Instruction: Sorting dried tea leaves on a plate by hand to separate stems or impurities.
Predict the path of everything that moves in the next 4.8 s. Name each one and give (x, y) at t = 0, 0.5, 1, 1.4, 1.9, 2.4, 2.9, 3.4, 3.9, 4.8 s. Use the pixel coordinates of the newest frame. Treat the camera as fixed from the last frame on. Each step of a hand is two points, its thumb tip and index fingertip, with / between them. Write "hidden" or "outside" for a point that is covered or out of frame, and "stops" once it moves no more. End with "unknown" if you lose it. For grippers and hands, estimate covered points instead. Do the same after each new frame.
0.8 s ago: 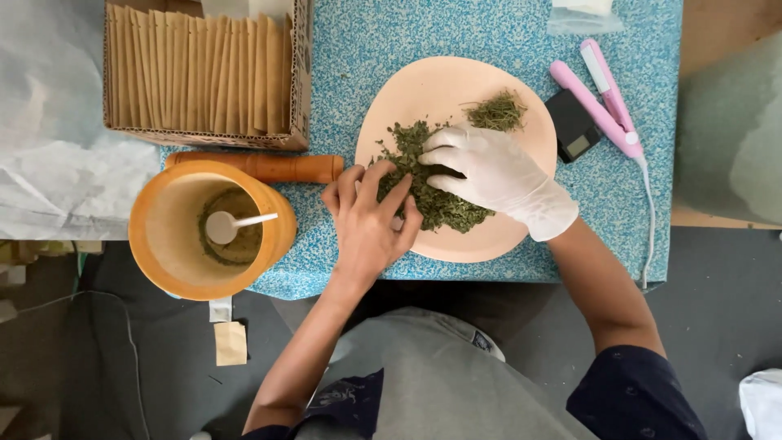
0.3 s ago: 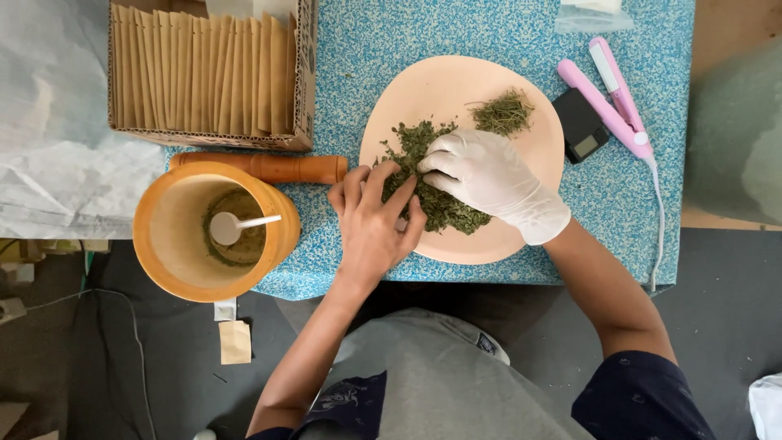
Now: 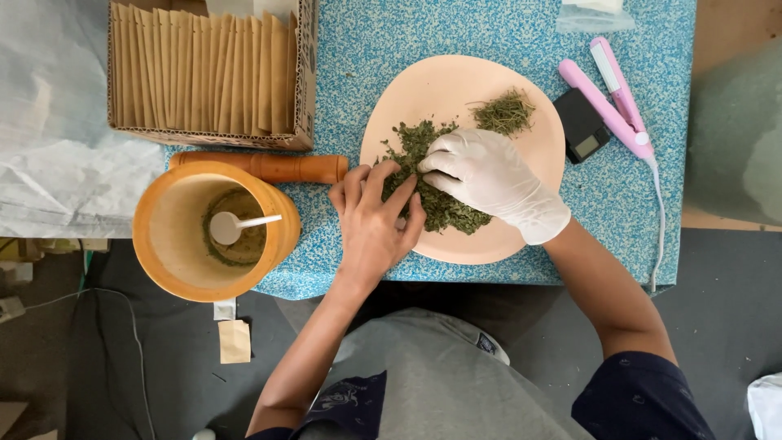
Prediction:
small dried tea stem: hidden (418, 178) (417, 184) (417, 178) (413, 183) (413, 184) (405, 185) (410, 183) (420, 173) (438, 145)
left hand: (413, 193)/(415, 181) (412, 184)/(413, 175) (409, 186)/(413, 186) (401, 182)/(408, 184) (404, 184)/(408, 186) (399, 186)/(404, 190) (401, 188)/(404, 190) (402, 187)/(405, 189) (402, 189)/(406, 195) (411, 188)/(416, 173)
right hand: (424, 174)/(432, 169) (423, 174)/(432, 172) (421, 182)/(431, 180) (429, 172)/(431, 174) (416, 183)/(427, 175) (418, 183)/(423, 182) (408, 186)/(417, 183) (414, 178)/(416, 183) (419, 170)/(422, 169) (441, 146)/(447, 144)

